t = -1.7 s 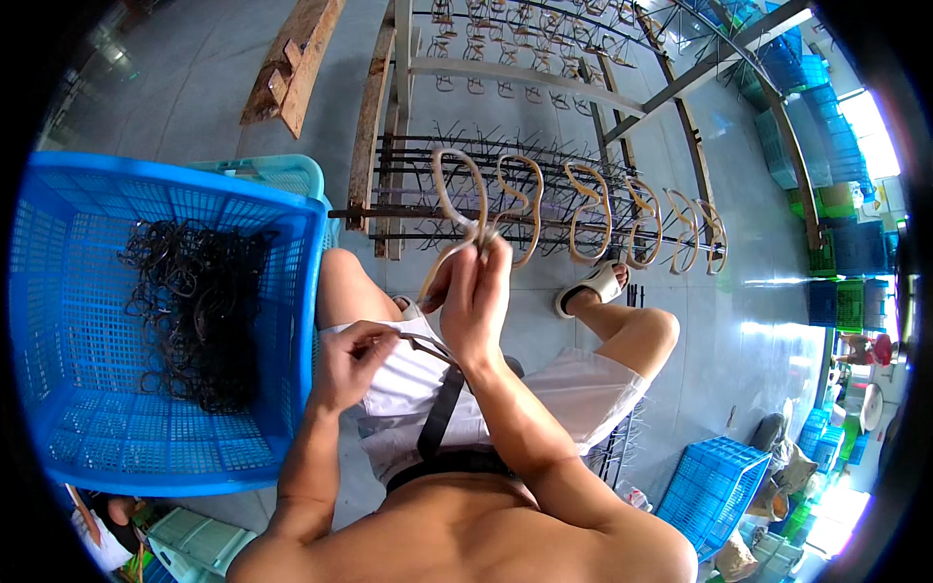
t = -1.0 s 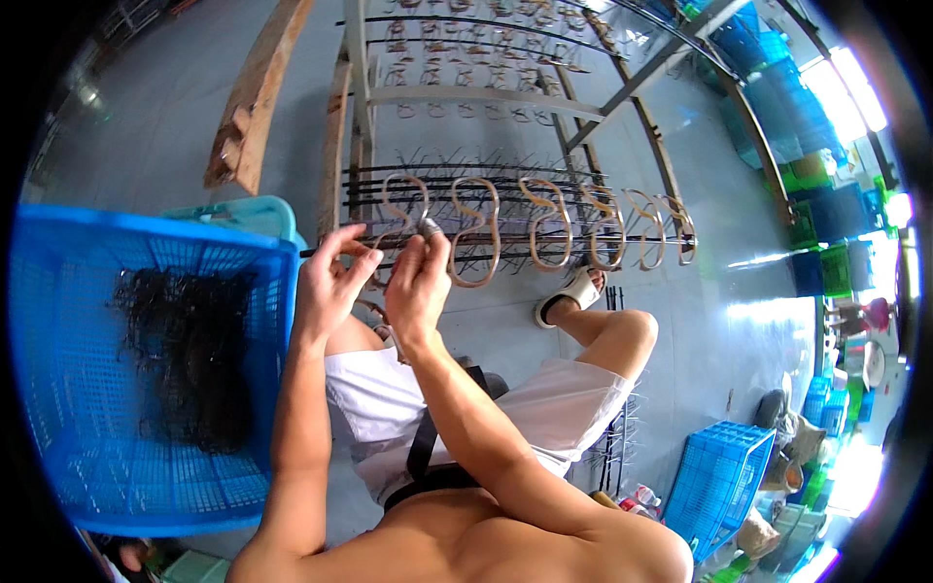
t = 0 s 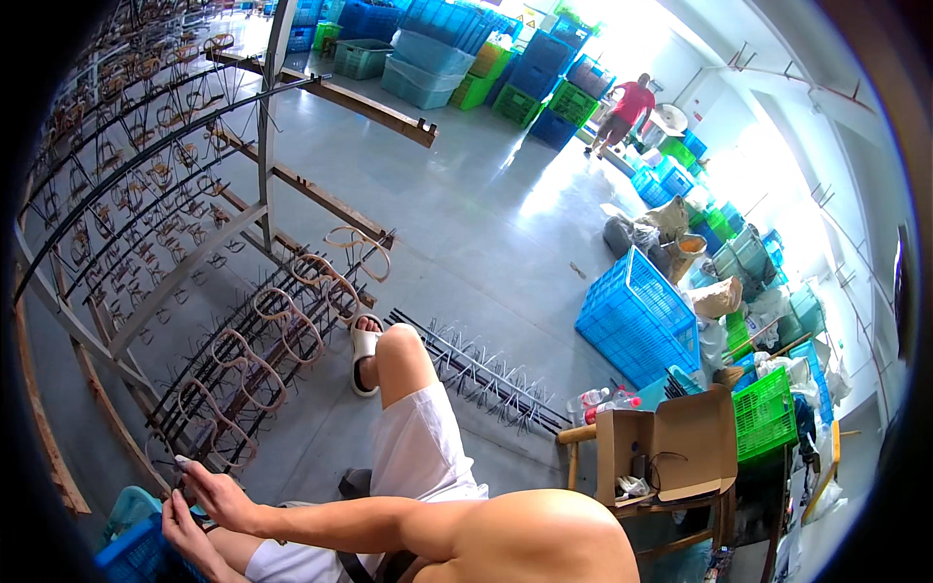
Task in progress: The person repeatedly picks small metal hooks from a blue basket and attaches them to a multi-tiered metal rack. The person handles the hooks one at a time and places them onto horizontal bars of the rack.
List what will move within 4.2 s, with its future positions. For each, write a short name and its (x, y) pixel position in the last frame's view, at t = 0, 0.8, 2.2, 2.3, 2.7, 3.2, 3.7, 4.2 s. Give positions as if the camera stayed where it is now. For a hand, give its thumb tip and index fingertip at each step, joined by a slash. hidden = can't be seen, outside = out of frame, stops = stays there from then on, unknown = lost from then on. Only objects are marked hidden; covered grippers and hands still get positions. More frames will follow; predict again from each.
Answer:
translucent brown eyeglass frame: hidden (179, 485) (171, 473) (169, 475) (183, 471) (219, 471) stops
translucent brown eyeglass frame: hidden (196, 518) (202, 518) (201, 520) (208, 565) (272, 539) (293, 477) (330, 415)
left hand: (171, 492)/(178, 493) (143, 472)/(160, 480) (141, 460)/(156, 487) (141, 468)/(156, 494) (178, 537)/(188, 541) (253, 578)/(247, 571) (283, 503)/(282, 497) (302, 426)/(285, 404)
right hand: (188, 482)/(179, 463) (197, 478)/(190, 462) (192, 475)/(192, 465) (188, 475)/(191, 468) (202, 473)/(208, 466) (273, 497)/(281, 513) (317, 450)/(310, 466) (353, 401)/(359, 413)

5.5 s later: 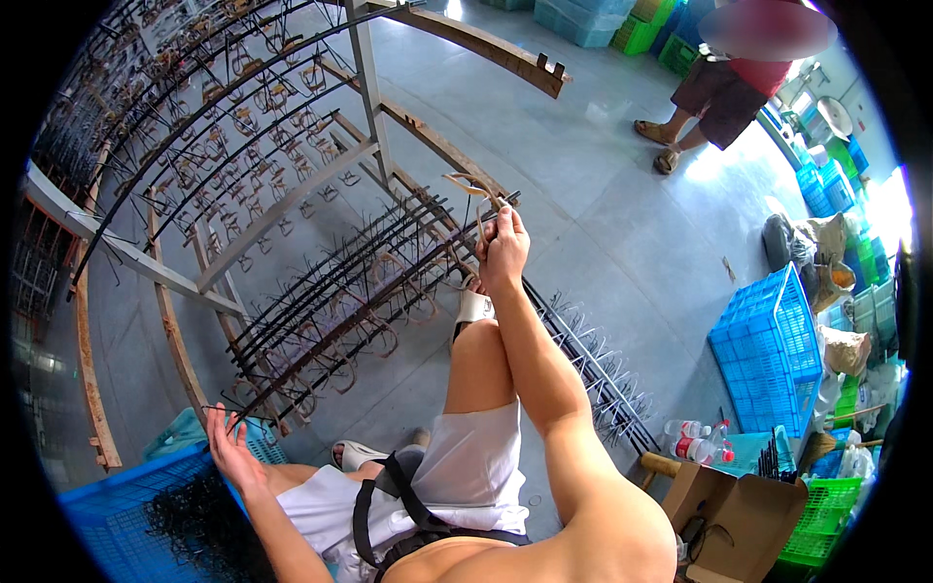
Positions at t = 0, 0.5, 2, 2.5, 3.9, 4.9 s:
translucent brown eyeglass frame: (481, 201) (478, 206) (467, 203) (457, 212) stops
right hand: (509, 208)/(494, 209) (506, 209)/(493, 211) (489, 207)/(480, 203) (473, 218)/(468, 213) stops

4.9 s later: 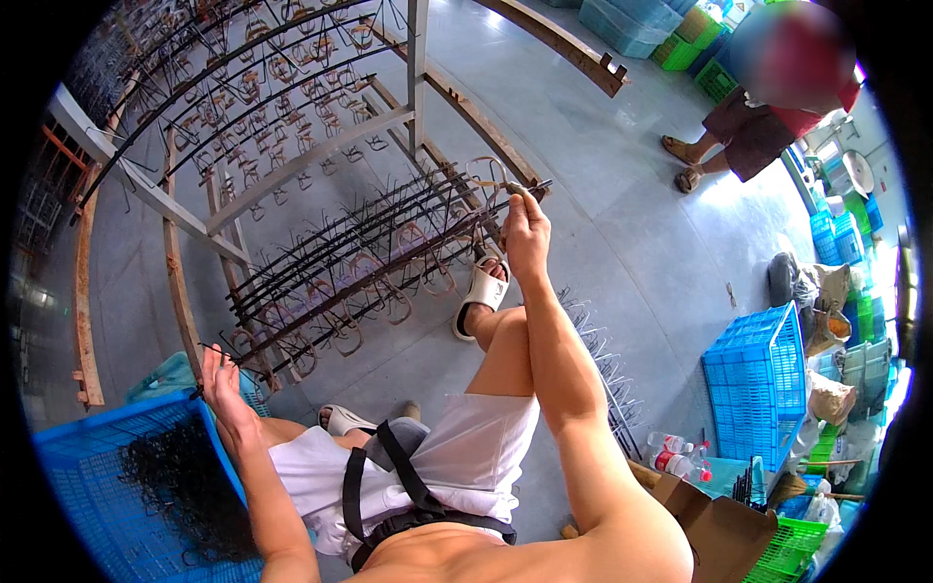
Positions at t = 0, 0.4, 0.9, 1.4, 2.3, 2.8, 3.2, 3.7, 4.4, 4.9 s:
translucent brown eyeglass frame: hidden hidden hidden hidden hidden hidden (182, 440) (292, 483) (452, 205) (455, 204)
translucent brown eyeglass frame: hidden hidden hidden hidden hidden hidden (211, 487) (287, 489) (375, 484) (365, 454)
translucent brown eyeglass frame: hidden hidden hidden hidden hidden hidden (223, 502) (286, 497) (375, 499) (370, 475)
left hand: (221, 365)/(209, 345) (217, 363)/(208, 346) (219, 359)/(210, 338) (194, 397)/(191, 381) (202, 472)/(183, 465) (186, 477)/(187, 475) (201, 480)/(204, 472) (288, 491)/(295, 469) (351, 473)/(393, 456) (349, 479)/(375, 429)
right hand: (515, 199)/(505, 193) (522, 195)/(517, 193) (519, 189)/(517, 183) (538, 189)/(530, 186) (364, 396)/(367, 389) (287, 444)/(278, 430) (203, 470)/(196, 433) (329, 464)/(317, 458) (476, 212)/(467, 207) (477, 213)/(466, 211)

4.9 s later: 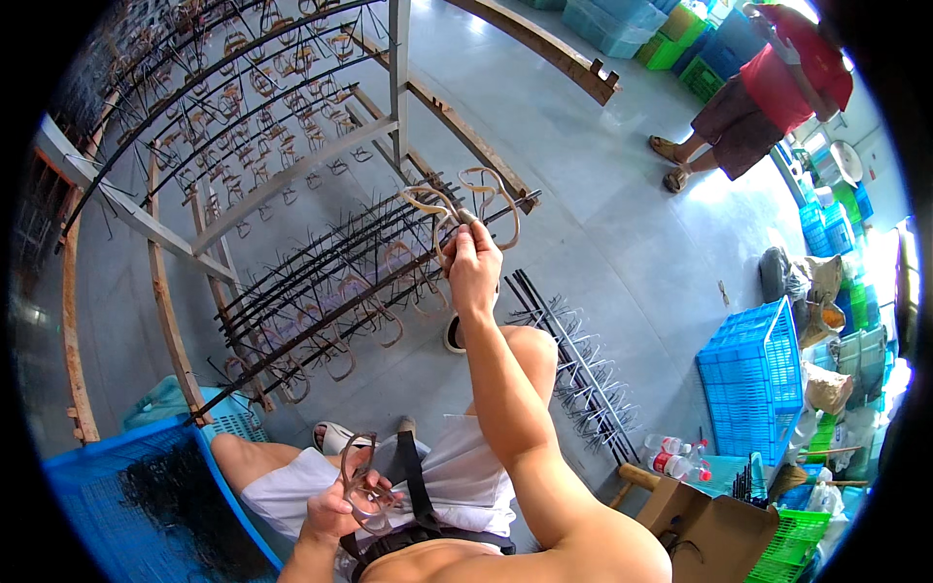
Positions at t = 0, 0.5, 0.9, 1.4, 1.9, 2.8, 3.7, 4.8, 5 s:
translucent brown eyeglass frame: (440, 222) (436, 222) (439, 223) (440, 226) (431, 238) (432, 229) (459, 242) (437, 222) (440, 221)
translucent brown eyeglass frame: (362, 478) (365, 468) (359, 476) (360, 487) (345, 431) (335, 396) (346, 406) (358, 410) (357, 410)
translucent brown eyeglass frame: (367, 498) (373, 489) (357, 491) (328, 492) (316, 451) (305, 445) (319, 449) (332, 452) (332, 453)
left hand: (347, 504)/(370, 452) (341, 467)/(366, 469) (343, 494)/(362, 468) (317, 508)/(324, 476) (320, 477)/(309, 448) (318, 447)/(304, 416) (323, 452)/(313, 422) (333, 451)/(326, 424) (333, 450)/(326, 423)
right hand: (463, 229)/(452, 228) (461, 232)/(451, 230) (467, 232)/(458, 225) (463, 237)/(455, 231) (456, 247)/(452, 232) (465, 242)/(462, 231) (466, 243)/(461, 244) (465, 235)/(456, 223) (467, 238)/(459, 224)

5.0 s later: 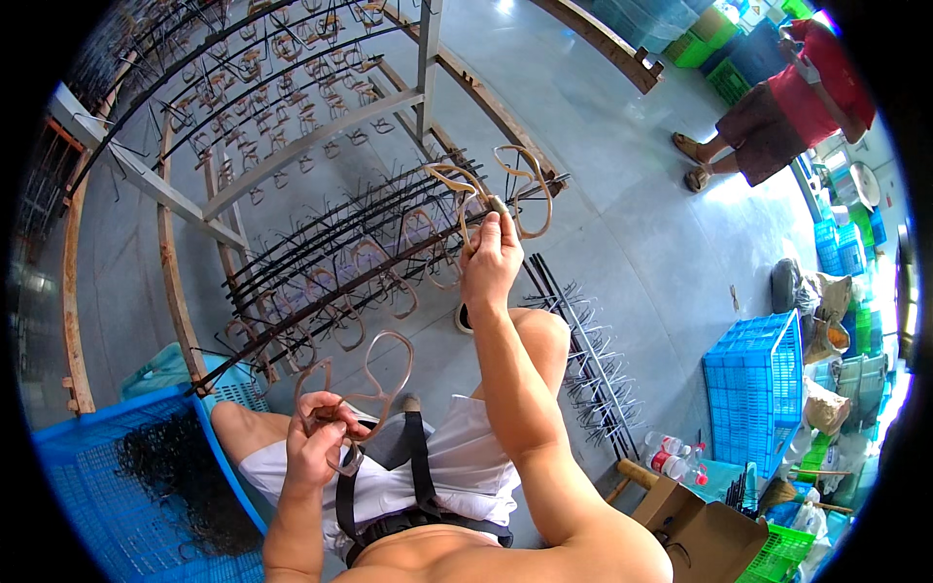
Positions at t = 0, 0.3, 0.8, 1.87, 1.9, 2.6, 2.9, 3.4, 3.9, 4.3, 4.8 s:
translucent brown eyeglass frame: (466, 195) (463, 203) (450, 212) (463, 210) stops
translucent brown eyeglass frame: (367, 386) (369, 388) (378, 390) (365, 341) (384, 327) (413, 239) (406, 235) (410, 230) (405, 237) (395, 237) (385, 249)
translucent brown eyeglass frame: (338, 430) (339, 430) (344, 430) (333, 395) (329, 394) (347, 420) (340, 417) (314, 426) (184, 406) (196, 399) (203, 392)
left hand: (339, 427)/(334, 399) (343, 427)/(339, 399) (349, 428)/(346, 400) (353, 416)/(346, 395) (350, 418)/(345, 395) (357, 445)/(344, 417) (348, 442)/(335, 418) (329, 439)/(312, 424) (200, 400)/(193, 387) (210, 381)/(208, 374) (221, 377)/(222, 372)
right hand: (493, 216)/(486, 200) (493, 215)/(483, 207) (474, 223)/(472, 211) (409, 349)/(399, 340) (422, 333)/(410, 325) (439, 245)/(430, 236) (442, 242)/(430, 243) (441, 247)/(432, 249) (439, 253)/(430, 235) (428, 251)/(415, 236) (408, 258)/(399, 256)

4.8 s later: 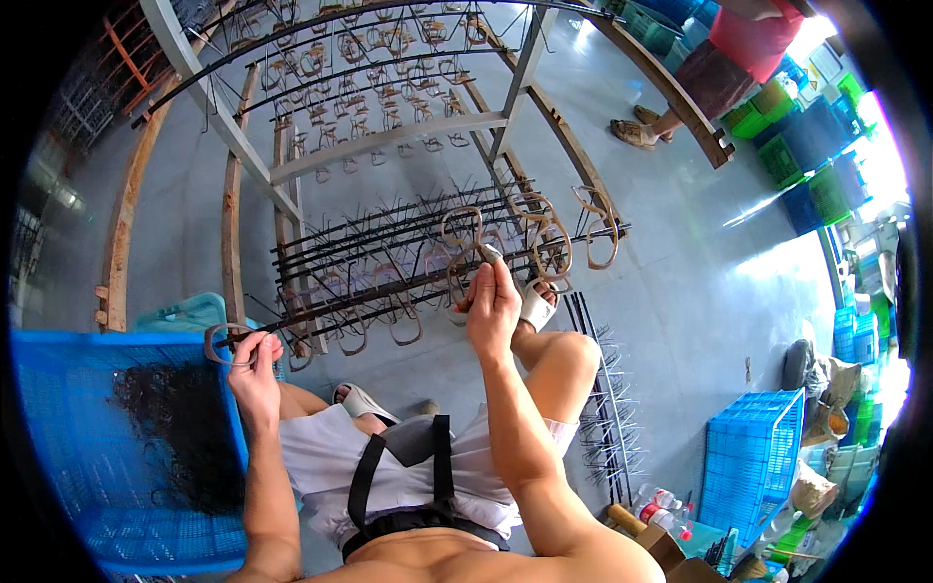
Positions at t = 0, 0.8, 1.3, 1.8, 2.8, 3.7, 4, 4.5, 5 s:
black pronged metal rod: (434, 275) (430, 278) (432, 275) (440, 282) (428, 277) (408, 283) (398, 286) stops
translucent brown eyeglass frame: (465, 254) (470, 254) (484, 247) stops
translucent brown eyeglass frame: (239, 347) (238, 347) (235, 341) (329, 403) (418, 259) (415, 268) (410, 269) (423, 260) (419, 260)
left hand: (264, 337)/(265, 332) (263, 337)/(264, 331) (257, 338)/(255, 329) (305, 394)/(313, 389) (271, 326)/(273, 327) (272, 334)/(276, 329) (273, 334)/(277, 328) stops
right hand: (485, 266)/(475, 262) (491, 264)/(486, 250) (504, 262)/(496, 252) (346, 413)/(345, 400) (444, 265)/(433, 265) (442, 277)/(434, 269) (430, 282)/(427, 269) (440, 274)/(433, 283) (439, 271)/(430, 276)

